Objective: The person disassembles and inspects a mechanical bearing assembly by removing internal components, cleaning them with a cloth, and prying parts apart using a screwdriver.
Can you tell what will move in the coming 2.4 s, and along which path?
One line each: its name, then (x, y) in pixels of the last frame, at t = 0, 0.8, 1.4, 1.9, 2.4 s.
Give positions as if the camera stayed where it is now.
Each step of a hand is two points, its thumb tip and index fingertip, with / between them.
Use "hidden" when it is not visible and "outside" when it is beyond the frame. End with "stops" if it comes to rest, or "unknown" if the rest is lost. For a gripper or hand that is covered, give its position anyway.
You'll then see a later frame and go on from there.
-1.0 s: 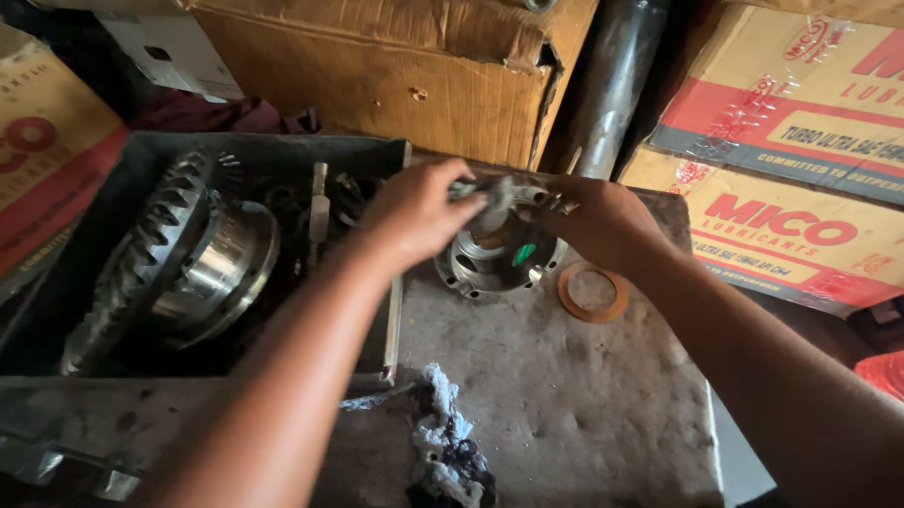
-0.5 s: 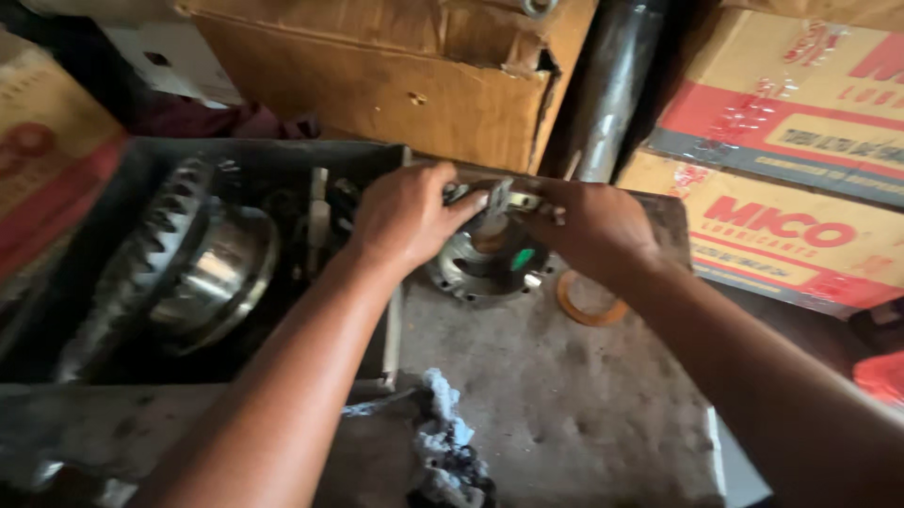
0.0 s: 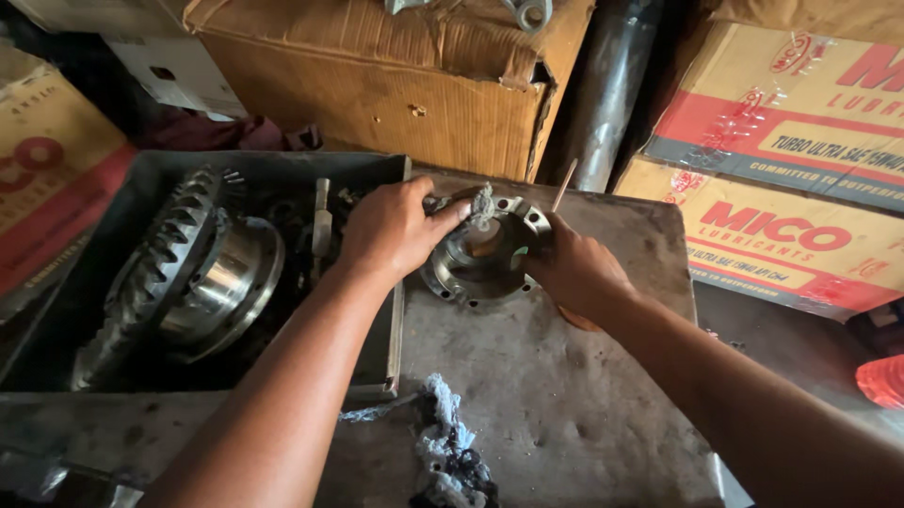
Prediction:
round steel housing with bolt holes: (484, 250) (510, 251) (491, 253) stops
small grey cleaning rag: (476, 206) (468, 221) (476, 208) (504, 201) (493, 204)
left hand: (468, 208)/(428, 201) (473, 231)/(461, 204) (474, 206)/(445, 189) (501, 197)/(495, 179) (492, 209)/(482, 190)
right hand: (515, 259)/(539, 205) (549, 246)/(557, 195) (529, 251)/(547, 236) (522, 239)/(543, 222) (515, 269)/(520, 210)

